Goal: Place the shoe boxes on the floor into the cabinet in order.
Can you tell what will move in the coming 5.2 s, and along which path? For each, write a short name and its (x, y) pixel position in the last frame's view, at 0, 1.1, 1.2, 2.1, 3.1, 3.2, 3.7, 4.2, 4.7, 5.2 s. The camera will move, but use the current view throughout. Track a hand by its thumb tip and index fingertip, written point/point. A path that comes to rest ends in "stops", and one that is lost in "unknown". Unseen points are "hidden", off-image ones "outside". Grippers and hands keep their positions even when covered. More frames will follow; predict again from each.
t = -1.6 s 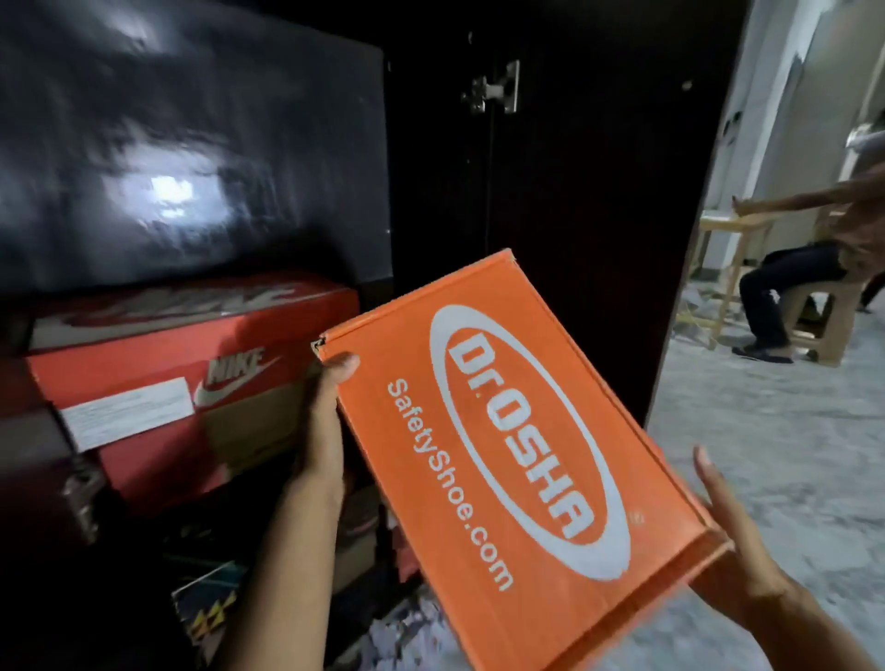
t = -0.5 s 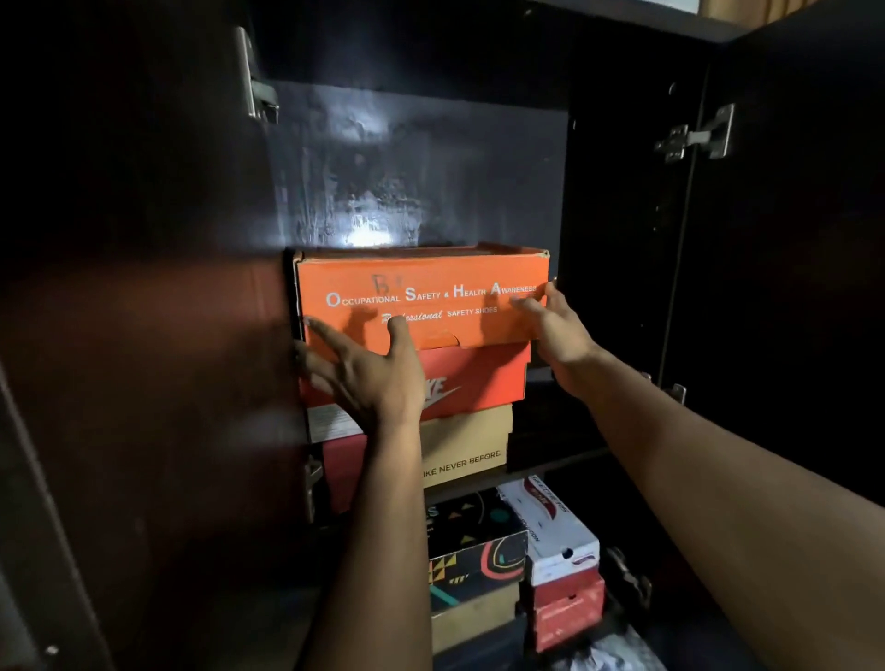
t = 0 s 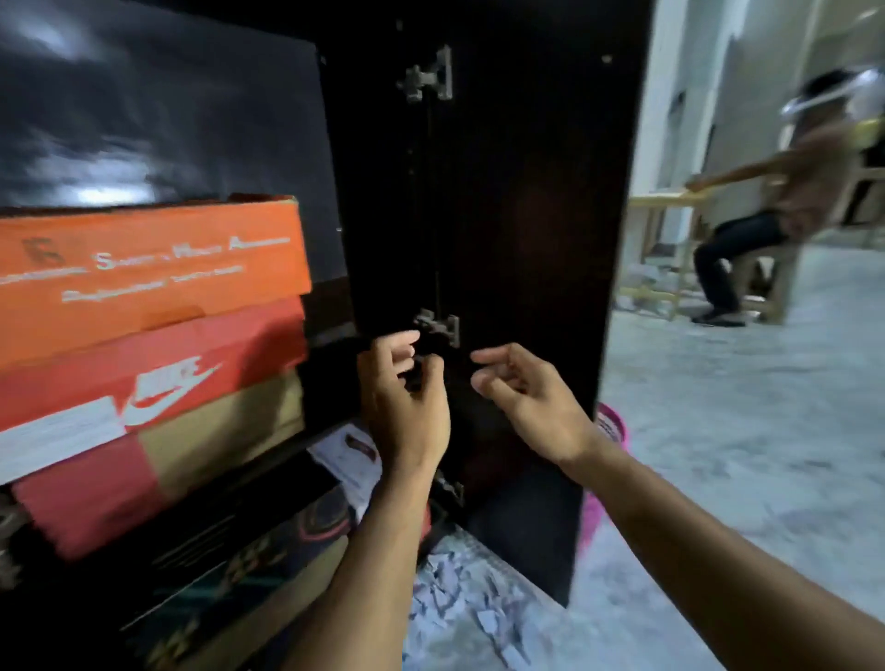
light blue Veranevada shoe box: hidden outside outside outside (403, 393) (393, 385) (357, 358) (372, 365) hidden hidden
left hand: (429, 356)/(419, 339) outside outside (778, 553)/(759, 557) (345, 377)/(351, 396) (339, 379)/(345, 398) (343, 397)/(336, 399) (522, 470)/(531, 470) outside outside
right hand: (475, 383)/(471, 366) outside outside outside (458, 389)/(465, 405) (440, 371)/(448, 390) (375, 393)/(374, 395) (584, 498)/(569, 494) outside outside

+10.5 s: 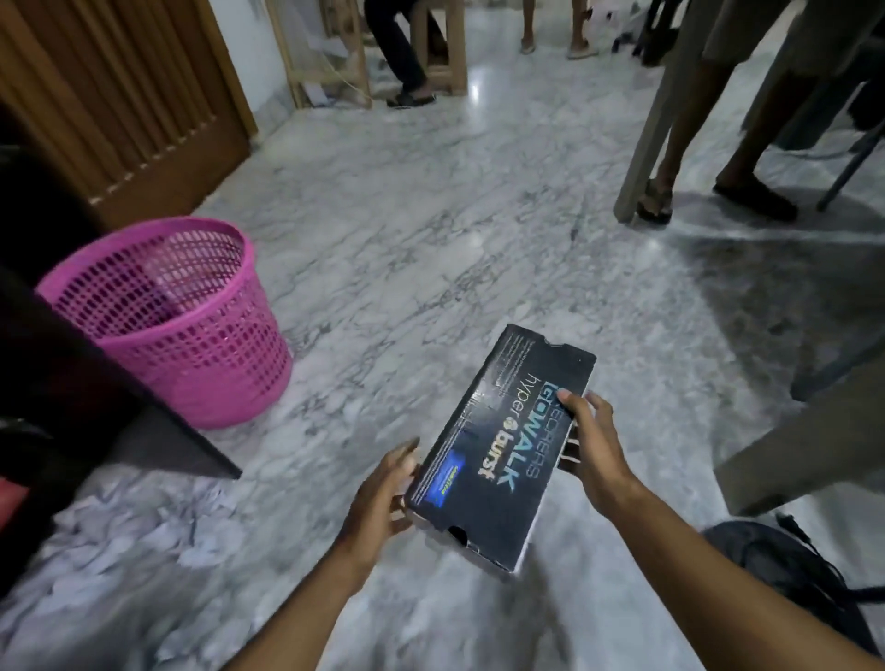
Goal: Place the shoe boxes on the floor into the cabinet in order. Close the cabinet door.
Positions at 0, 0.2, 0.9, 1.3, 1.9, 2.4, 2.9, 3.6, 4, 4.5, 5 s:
black Skechers shoe box: (501, 443) (387, 507) hidden hidden hidden hidden hidden hidden hidden hidden hidden
dark wooden cabinet door: (90, 387) (90, 387) (90, 387) (90, 387) (90, 387) (90, 387) outside hidden hidden outside outside
left hand: (414, 461)/(425, 440) (316, 450)/(335, 420) unknown
right hand: (557, 391)/(577, 386) (443, 402)/(466, 376) outside unknown

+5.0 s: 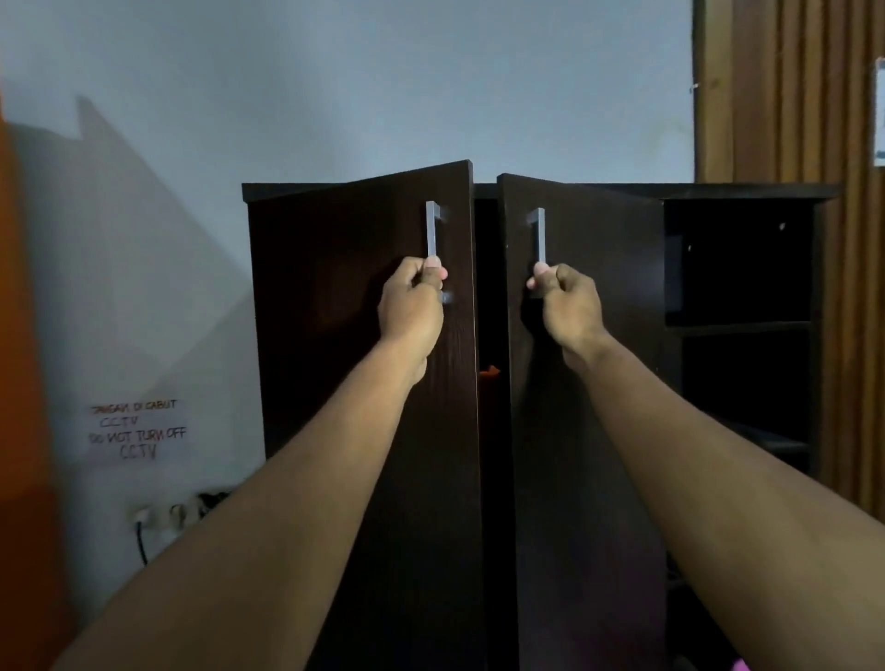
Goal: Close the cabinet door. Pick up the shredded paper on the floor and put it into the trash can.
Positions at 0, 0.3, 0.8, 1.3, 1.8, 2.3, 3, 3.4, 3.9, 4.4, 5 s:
dark wooden cabinet door: (588, 443) (572, 438) (565, 431) outside stops
dark wooden cabinet door: (373, 443) (381, 429) (379, 414) outside stops
left hand: (433, 265)/(448, 273) (449, 272)/(454, 274) (448, 280)/(450, 280) (464, 402)/(464, 380) outside outside outside outside outside outside outside
right hand: (540, 264)/(529, 288) (516, 269)/(510, 292) (496, 277)/(492, 293) (489, 381)/(497, 377) outside outside outside outside outside outside outside

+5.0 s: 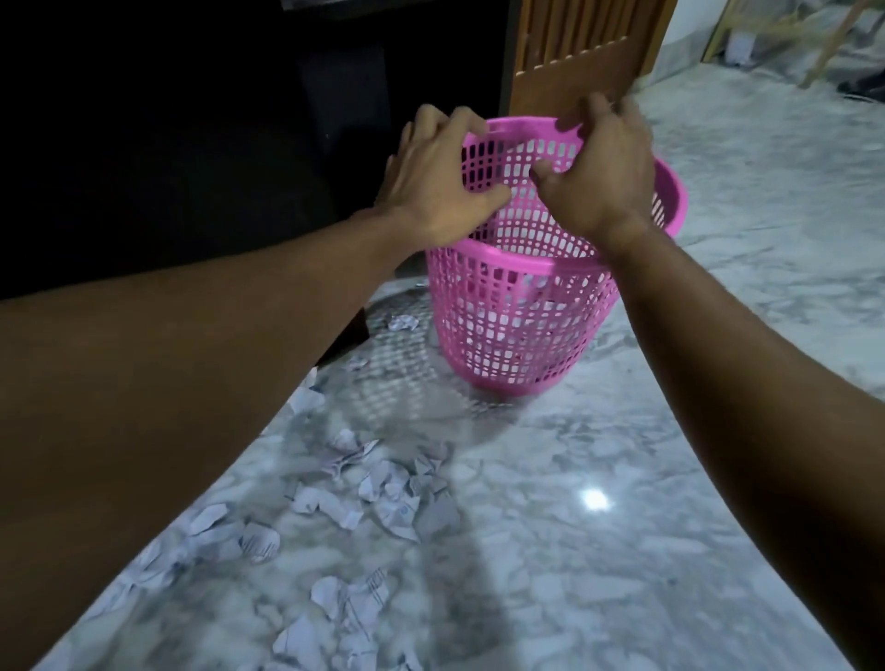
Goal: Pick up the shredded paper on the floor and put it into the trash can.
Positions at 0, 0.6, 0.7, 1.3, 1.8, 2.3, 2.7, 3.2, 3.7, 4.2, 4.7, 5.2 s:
bunch of torn white paper: (359, 526) (359, 526) (359, 526) (359, 526) (359, 526) (225, 577) (282, 609) (279, 615) (277, 584) (283, 489) (494, 129) (507, 223)
left hand: (504, 190)/(480, 139) (251, 502)/(224, 473) (218, 532)/(174, 507) (153, 550)/(78, 542) (149, 552)/(73, 557) (208, 497)/(175, 467) (257, 587)/(233, 529) outside (266, 628)/(238, 564) (236, 524)/(240, 493) (469, 161)/(475, 157) (524, 184)/(499, 129)
right hand: (534, 158)/(565, 124) (365, 390)/(370, 356) (370, 393)/(379, 349) (315, 403)/(344, 365) (256, 436)/(279, 391) (248, 518)/(247, 499) (325, 529)/(339, 472) (402, 653)/(389, 493) (260, 641)/(240, 555) (244, 519)/(258, 493) (483, 161)/(476, 118) (510, 227)/(550, 160)

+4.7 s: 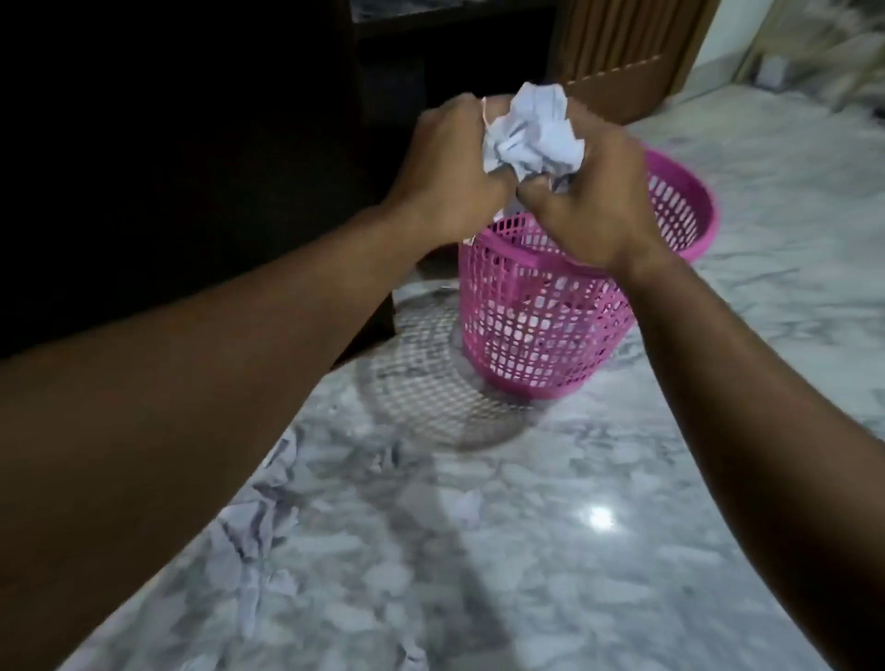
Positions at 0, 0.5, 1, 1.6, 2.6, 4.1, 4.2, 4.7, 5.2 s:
bunch of torn white paper: (532, 138) (535, 231) (531, 320) stops
small bunch of white paper scraps: (256, 526) (256, 526) (256, 526) (256, 526) (213, 580) (301, 477) (304, 487) (252, 466) (182, 441)
small bunch of white paper scraps: (412, 654) (412, 654) (412, 654) (412, 654) (471, 489) (400, 463) (401, 463) (430, 413) (391, 414)
left hand: (516, 166)/(521, 163) (560, 192)/(538, 139) (459, 215)/(451, 195) (303, 661)/(246, 585) (238, 585)/(231, 611) (311, 474)/(306, 456) (310, 474)/(299, 476) (266, 470)/(253, 486) (206, 449)/(189, 456)
right hand: (529, 167)/(524, 127) (544, 232)/(585, 170) (499, 245)/(532, 206) outside (430, 480)/(448, 508) (367, 456)/(382, 469) (368, 456)/(382, 470) (393, 409)/(401, 441) (338, 421)/(343, 451)

